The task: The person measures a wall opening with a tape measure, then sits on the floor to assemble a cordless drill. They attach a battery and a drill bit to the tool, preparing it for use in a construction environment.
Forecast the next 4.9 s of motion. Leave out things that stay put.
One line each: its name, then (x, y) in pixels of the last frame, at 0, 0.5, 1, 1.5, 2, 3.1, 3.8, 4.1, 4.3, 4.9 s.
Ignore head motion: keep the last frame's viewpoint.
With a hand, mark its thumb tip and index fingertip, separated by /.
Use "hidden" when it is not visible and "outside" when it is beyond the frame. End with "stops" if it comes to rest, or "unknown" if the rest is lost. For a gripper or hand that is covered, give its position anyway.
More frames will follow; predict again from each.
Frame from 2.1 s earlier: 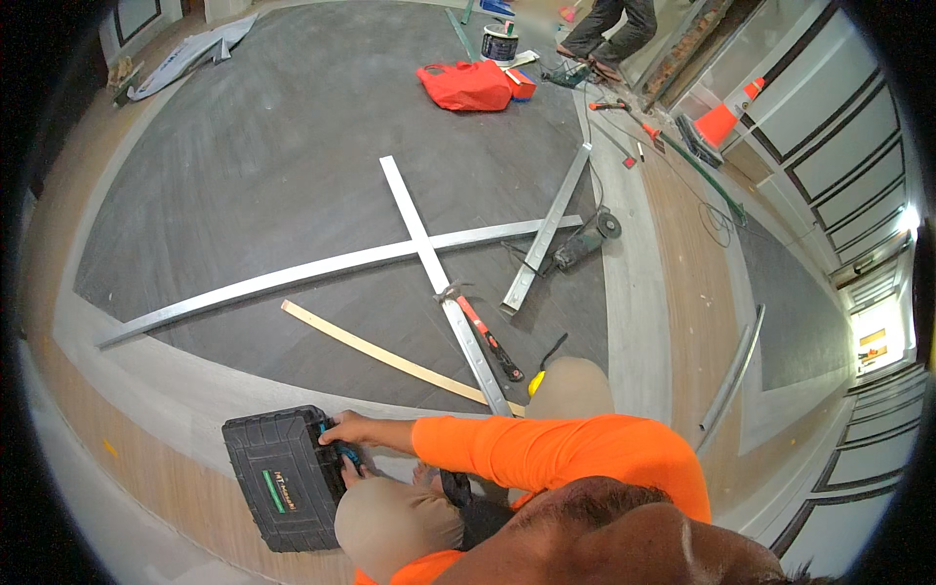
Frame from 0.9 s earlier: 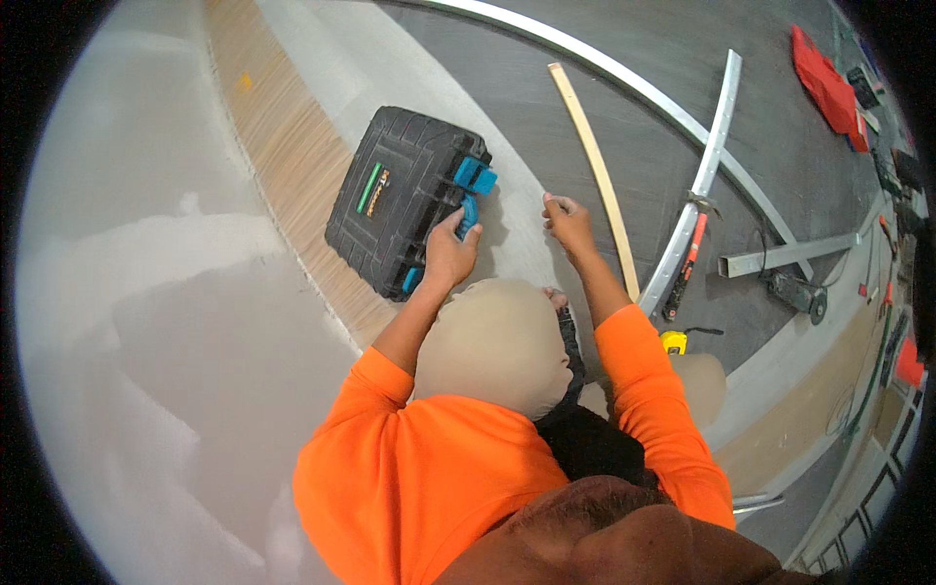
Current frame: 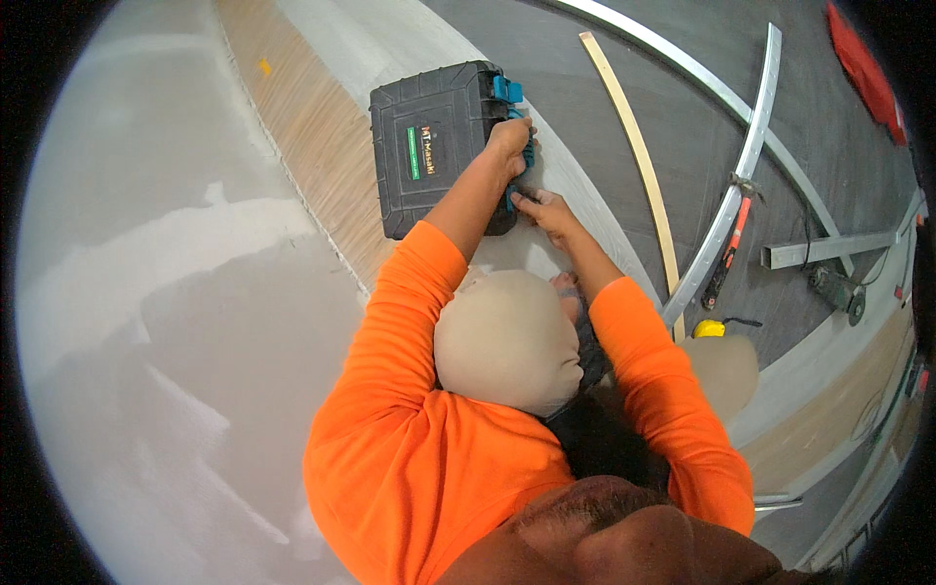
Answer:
left hand: (529, 117)/(533, 123) (534, 127)/(526, 135) (509, 127)/(498, 107) (509, 157)/(463, 101) (508, 209)/(509, 168) (519, 222)/(524, 191) (510, 85)/(506, 79) (545, 125)/(540, 95) (513, 152)/(514, 124) (486, 228)/(494, 181)
right hand: (512, 197)/(517, 199) (531, 204)/(534, 199) (531, 186)/(538, 173) (520, 193)/(535, 168) (521, 207)/(531, 176) (540, 188)/(545, 182) (554, 192)/(559, 186) (573, 200)/(576, 195) (553, 205)/(562, 193) (499, 218)/(506, 201)

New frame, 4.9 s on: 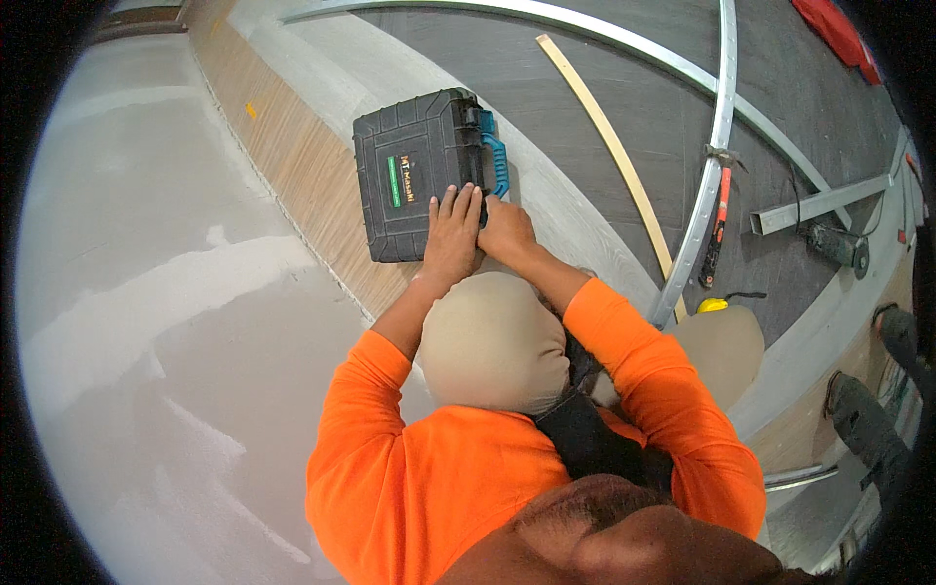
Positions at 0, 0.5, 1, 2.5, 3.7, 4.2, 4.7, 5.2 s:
black tool case with blue latches: (423, 174) (424, 172) (428, 169) (385, 188) (397, 181) stops
small black tripod base with silver knobs: hidden hidden hidden (400, 217) (559, 214) (567, 208) stops
left hand: (475, 236)/(477, 189) (500, 228)/(483, 175) (494, 192)/(490, 186) (285, 218)/(256, 213) (556, 232)/(558, 199) (556, 221)/(555, 190) (427, 199)/(447, 144) (435, 199)/(460, 141)
right hand: (486, 225)/(493, 207) (515, 217)/(521, 199) (550, 211)/(560, 201) (588, 191)/(592, 188) (619, 180)/(614, 186) (629, 187)/(627, 192) (629, 184)/(626, 190) (603, 193)/(604, 194)

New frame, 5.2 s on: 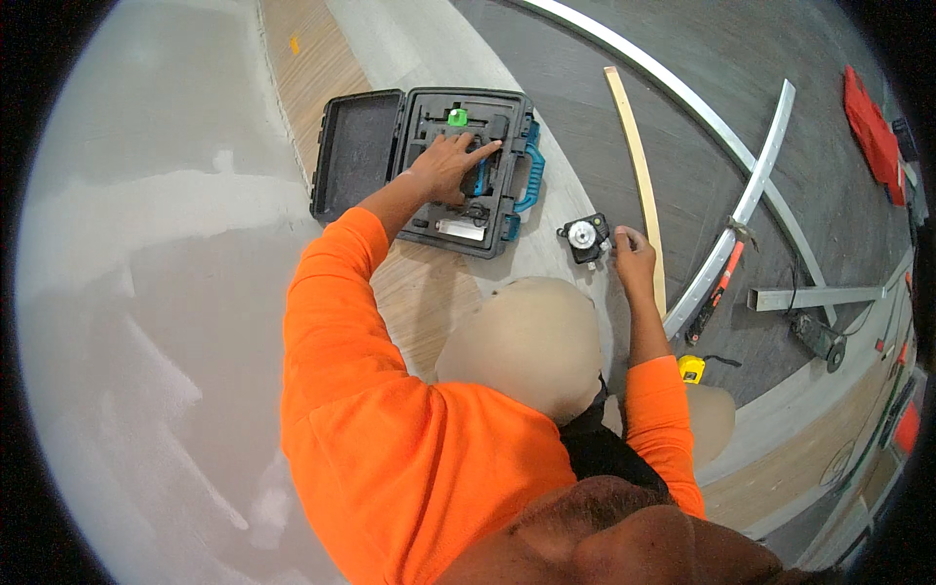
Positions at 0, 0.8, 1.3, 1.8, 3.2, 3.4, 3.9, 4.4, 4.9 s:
blue and black laser level: (474, 171) (553, 193) (725, 254) (809, 343) (838, 495) stops
small black tripod base with silver knobs: (585, 237) (585, 237) (585, 237) (629, 244) (844, 451) (851, 457) (858, 459) (859, 461) (864, 494)
left hand: (455, 192)/(497, 142) (551, 195)/(531, 117) (596, 201)/(586, 169) (642, 224)/(639, 235) (847, 440)/(863, 382) (845, 445)/(874, 384) (847, 449)/(884, 392) (844, 444)/(885, 391) (841, 441)/(861, 469)
right hand: (618, 230)/(618, 231) (583, 234)/(600, 170) (720, 270)/(735, 245) (812, 370)/(813, 335) (817, 510)/(836, 503) (819, 509)/(838, 497) (825, 509)/(843, 482) (820, 508)/(838, 493) (824, 510)/(837, 478)

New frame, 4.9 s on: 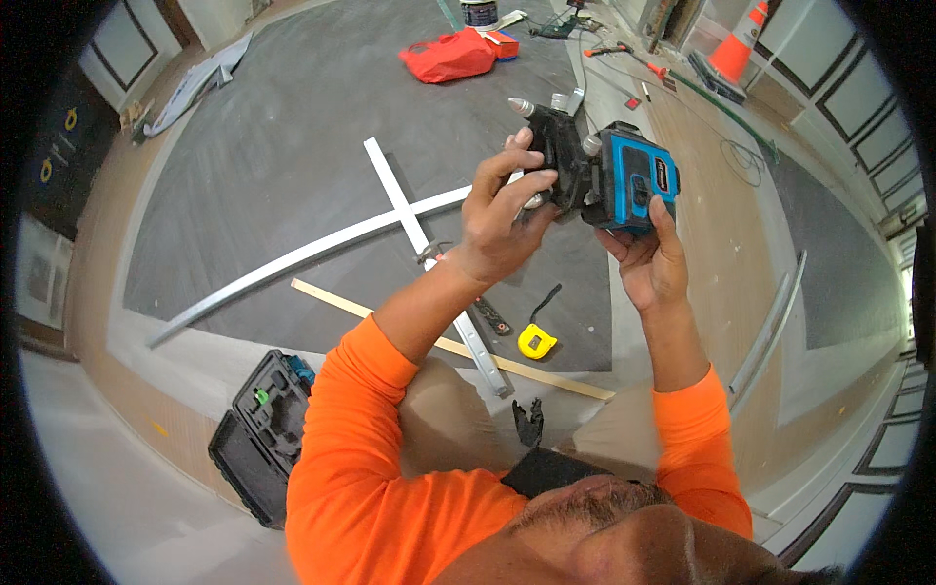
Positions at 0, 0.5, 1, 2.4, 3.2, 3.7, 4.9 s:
blue and black laser level: (633, 181) (624, 182) (641, 187) (552, 227) (573, 237) (578, 269) (588, 233)
small black tripod base with silver knobs: (557, 155) (533, 163) (544, 164) (469, 219) (429, 254) (431, 266) (427, 243)
left hand: (549, 197)/(548, 166) (520, 193)/(504, 211) (562, 231)/(514, 213) (455, 264)/(389, 163) (417, 260)/(394, 202) (424, 262)/(410, 208) (434, 242)/(396, 188)
right hand: (656, 202)/(635, 185) (668, 203)/(634, 184) (692, 209)/(657, 184) (604, 231)/(564, 223) (577, 281)/(599, 211) (593, 296)/(613, 241) (594, 278)/(600, 214)

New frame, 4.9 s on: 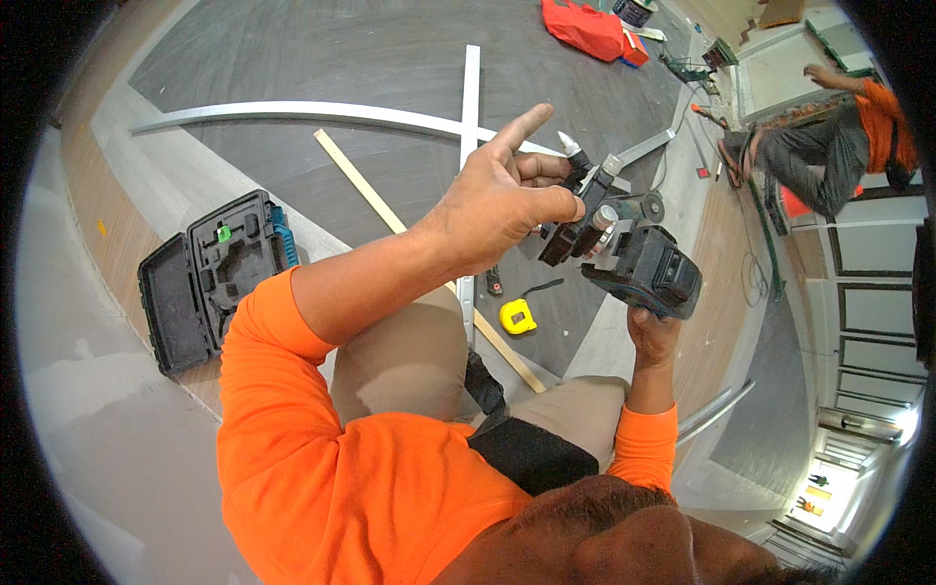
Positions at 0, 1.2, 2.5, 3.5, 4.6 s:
blue and black laser level: (648, 269) (650, 272) (627, 254) (618, 302) (632, 283)
small black tripod base with silver knobs: (582, 209) (576, 209) (573, 190) (674, 305) (745, 321)
left hand: (576, 208)/(542, 123) (570, 199)/(541, 123) (565, 200)/(542, 96) (603, 359)/(686, 393) (683, 331)/(807, 273)
right hand: (633, 309)/(663, 260) (625, 310)/(664, 263) (631, 307)/(651, 254) (658, 279)/(594, 249) (667, 295)/(623, 246)

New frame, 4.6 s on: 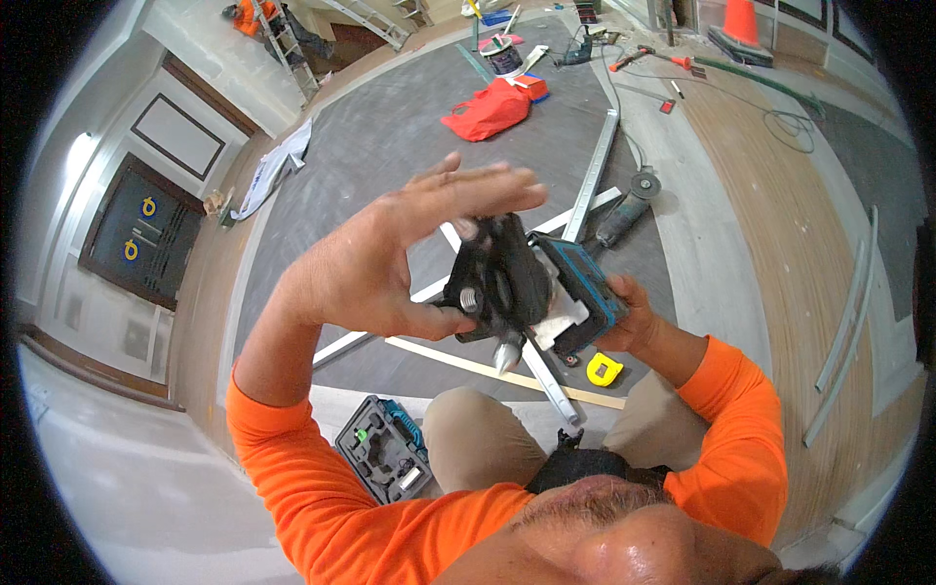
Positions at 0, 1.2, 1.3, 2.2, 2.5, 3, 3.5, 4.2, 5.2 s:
blue and black laser level: (576, 292) (588, 248) (589, 244) (597, 231) (608, 229) (623, 226) (628, 227) (643, 244) (635, 228)
small black tripod base with silver knobs: (500, 284) (516, 229) (516, 227) (493, 207) (496, 201) (554, 175) (523, 158) (600, 219) (518, 177)
left hand: (459, 336)/(524, 173) (527, 238)/(462, 134) (528, 244)/(473, 125) (516, 159)/(476, 168) (558, 188)/(515, 149) (556, 227)/(526, 67) (510, 327)/(478, 22) (545, 240)/(630, 210) (535, 214)/(476, 111)
right hand: (613, 273)/(551, 274) (626, 264)/(594, 217) (626, 265)/(596, 214) (625, 271)/(640, 193) (622, 280)/(662, 196) (670, 257)/(643, 203) (671, 265)/(651, 195) (690, 244)/(640, 215) (638, 281)/(692, 206)

